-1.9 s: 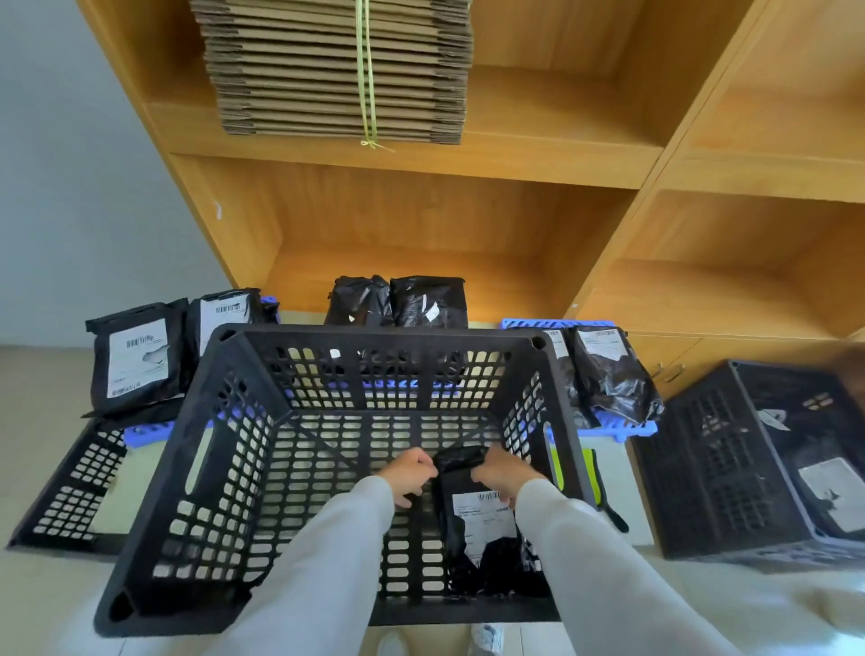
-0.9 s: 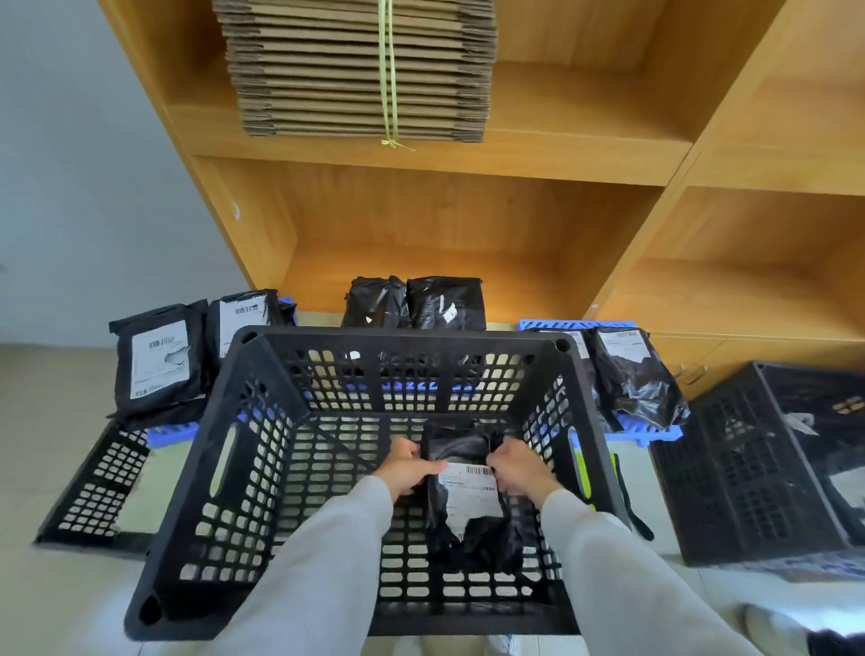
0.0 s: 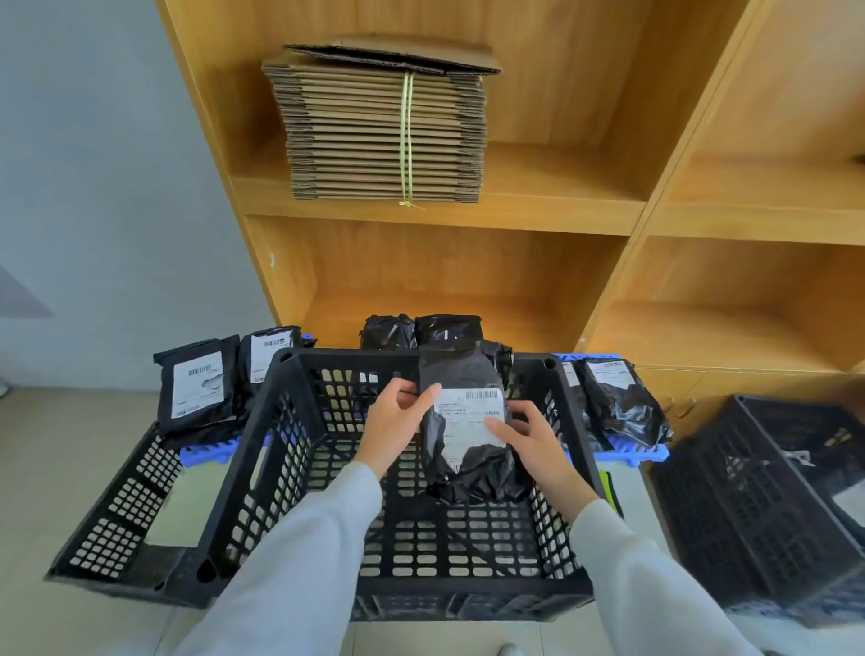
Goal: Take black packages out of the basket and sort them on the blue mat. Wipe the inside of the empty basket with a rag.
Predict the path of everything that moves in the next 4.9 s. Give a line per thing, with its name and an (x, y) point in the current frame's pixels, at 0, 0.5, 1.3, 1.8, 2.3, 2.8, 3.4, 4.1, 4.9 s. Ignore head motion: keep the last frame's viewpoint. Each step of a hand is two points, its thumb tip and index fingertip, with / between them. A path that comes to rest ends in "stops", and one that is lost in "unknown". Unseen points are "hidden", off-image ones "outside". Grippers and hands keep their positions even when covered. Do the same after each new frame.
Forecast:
black plastic package with white label: (469, 423) (577, 357) (586, 370) (577, 383) (589, 379) stops
left hand: (438, 386)/(425, 393) (497, 346)/(496, 349) (513, 344)/(504, 362) (511, 345)/(505, 361) (516, 353)/(501, 361) (489, 400)/(491, 341) (484, 404)/(490, 347) (486, 407)/(488, 347) (498, 405)/(492, 345)
right hand: (490, 422)/(496, 412) (594, 358)/(589, 353) (595, 369)/(598, 372) (588, 390)/(595, 378) (602, 377)/(602, 368) (600, 443)/(596, 435) (606, 502)/(624, 491) (590, 491)/(599, 483) (595, 487)/(599, 504)

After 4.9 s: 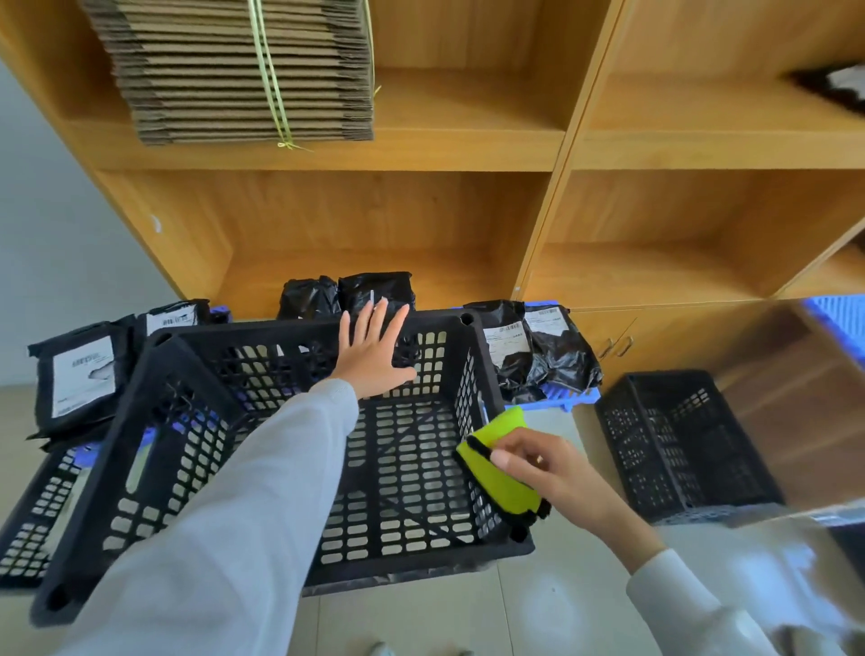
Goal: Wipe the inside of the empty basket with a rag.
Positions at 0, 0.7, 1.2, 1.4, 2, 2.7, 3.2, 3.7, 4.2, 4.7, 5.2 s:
lime-green rag with black trim: (503, 463) (501, 457) (485, 396) (476, 361) (473, 341) (499, 448) (491, 417) (472, 336) (478, 367) (496, 432) (497, 439)
left hand: (413, 368)/(404, 304) (420, 355)/(404, 301) (417, 361)/(407, 309) (416, 361)/(406, 307) (414, 368)/(407, 301) (407, 376)/(408, 303) (409, 375)/(408, 302) (410, 373)/(407, 300) (410, 372)/(406, 301) (396, 373)/(407, 303) (396, 374)/(406, 302)
right hand: (493, 451)/(503, 466) (493, 441)/(524, 451) (481, 377)/(506, 388) (473, 341)/(496, 354) (469, 327)/(490, 338) (494, 434)/(521, 445) (487, 395)/(516, 409) (470, 316)/(492, 330) (476, 351)/(499, 362) (490, 417)/(518, 428) (495, 416)/(521, 435)

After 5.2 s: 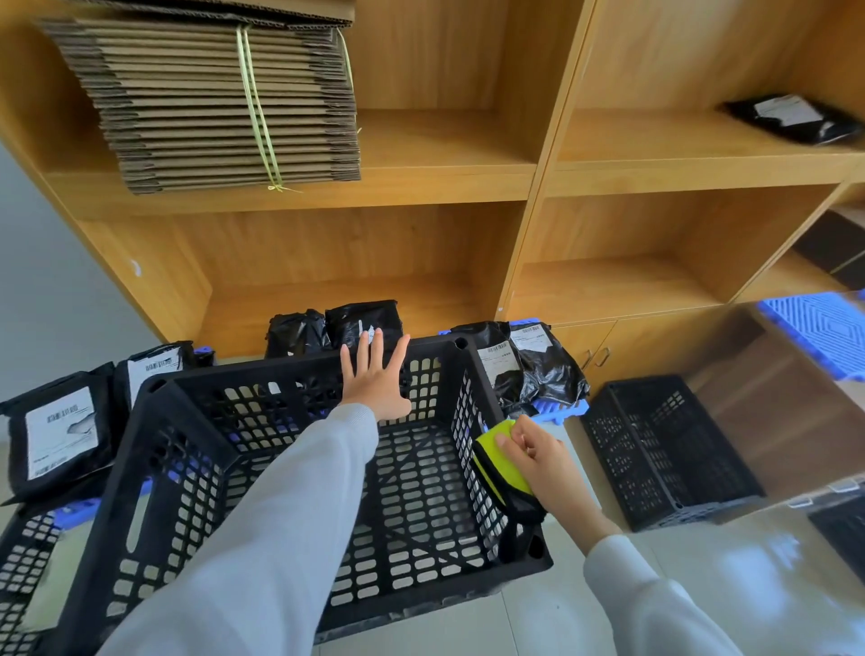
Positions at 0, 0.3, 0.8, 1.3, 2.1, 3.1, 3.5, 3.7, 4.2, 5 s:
lime-green rag with black trim: (504, 460) (485, 412) (467, 356) (454, 338) (444, 351) (381, 352) (309, 365) (277, 369) (209, 380) (301, 367)
left hand: (397, 403)/(402, 332) (393, 402)/(400, 331) (394, 402)/(401, 329) (397, 399)/(401, 328) (213, 384)/(199, 364) (172, 390)/(156, 389) (171, 391)/(157, 387) (173, 395)/(160, 386) (173, 383)/(171, 364) (165, 378)/(170, 371)
right hand: (500, 437)/(527, 453) (484, 391)/(506, 407) (468, 334)/(482, 353) (438, 329)/(447, 337) (443, 351)/(440, 336) (365, 346)/(372, 338) (294, 358)/(296, 344) (260, 363)/(264, 350) (197, 373)/(209, 368) (307, 363)/(297, 350)

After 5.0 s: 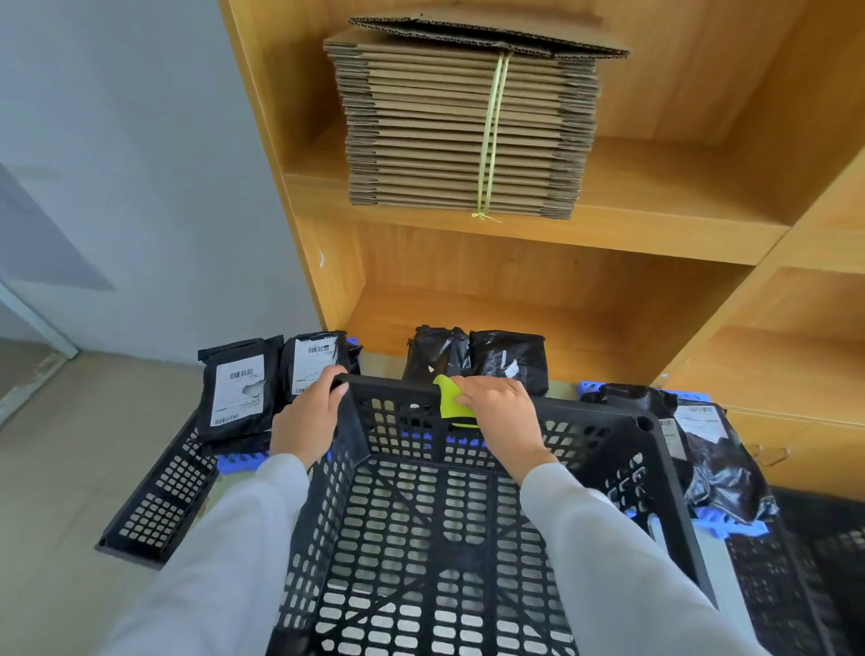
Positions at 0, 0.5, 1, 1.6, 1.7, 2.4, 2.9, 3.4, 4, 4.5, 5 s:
lime-green rag with black trim: (457, 400) (531, 409) (593, 416) (519, 408) (499, 405) (361, 389) (360, 389) (376, 379) (320, 409) (307, 449) (275, 546)
left hand: (339, 381)/(342, 373) (339, 380)/(341, 373) (340, 383)/(331, 368) (325, 372)/(335, 389) (323, 372)/(332, 390) (327, 369)/(310, 347) (335, 380)/(324, 358) (380, 391)/(385, 384) (329, 398)/(320, 392) (316, 442)/(305, 434) (283, 532)/(270, 523)
right hand: (464, 398)/(457, 381) (540, 414)/(528, 388) (597, 412)/(587, 394) (519, 403)/(510, 386) (497, 400)/(488, 382) (363, 383)/(352, 369) (369, 377)/(368, 360) (441, 396)/(438, 383) (442, 397)/(440, 382) (435, 402)/(438, 390) (435, 401)/(438, 387)

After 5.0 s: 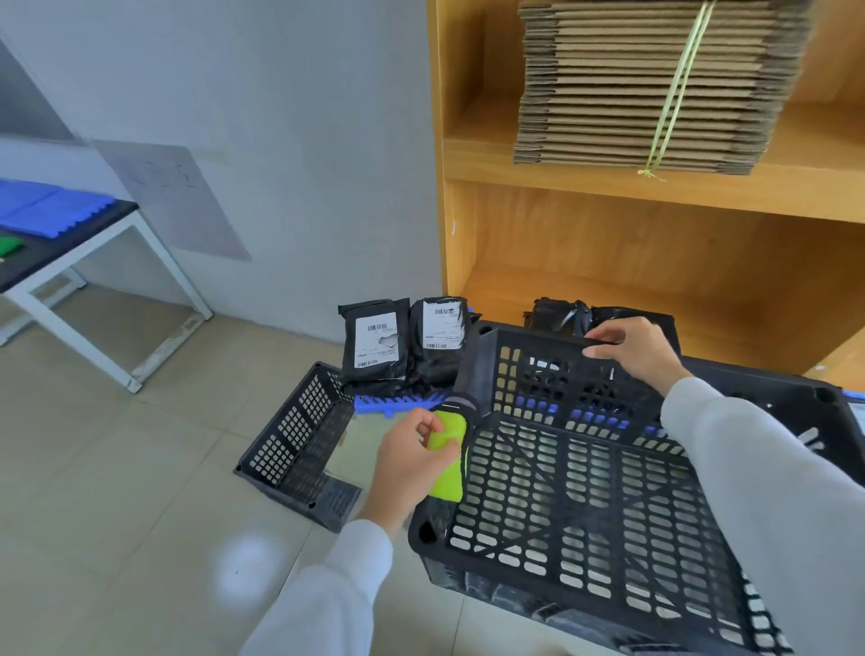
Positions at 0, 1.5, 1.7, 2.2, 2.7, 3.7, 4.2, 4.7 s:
lime-green rag with black trim: (447, 454) (476, 354) (475, 356) (459, 412) (438, 493) (472, 371) (474, 363) (449, 449)
left hand: (453, 445)/(443, 435) (486, 333)/(473, 334) (483, 339)/(473, 337) (469, 396)/(460, 390) (450, 469)/(439, 463) (480, 347)/(467, 350) (481, 344)/(474, 342) (461, 423)/(453, 418)

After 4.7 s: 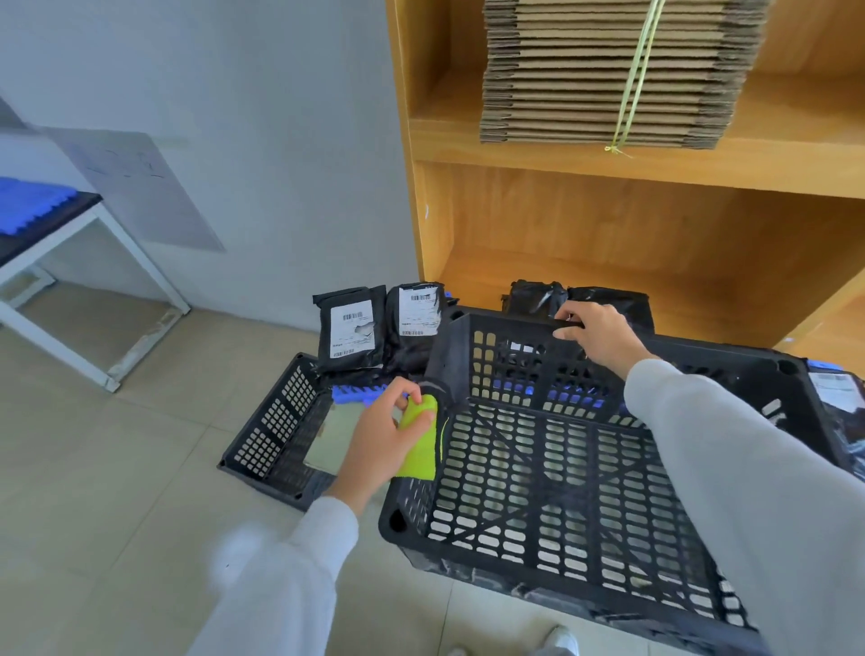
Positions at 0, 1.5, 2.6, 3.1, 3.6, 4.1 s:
lime-green rag with black trim: (419, 437) (420, 513) (484, 580) (437, 563) (508, 581) (677, 640)
left hand: (431, 410)/(423, 406) (417, 459)/(402, 466) (399, 460)/(392, 439) (409, 432)/(410, 406) stops
right hand: (561, 331)/(562, 323) (536, 603)/(535, 528) (480, 566)/(483, 535) (425, 552)/(429, 529) (502, 576)/(501, 555) (687, 635)/(677, 607)

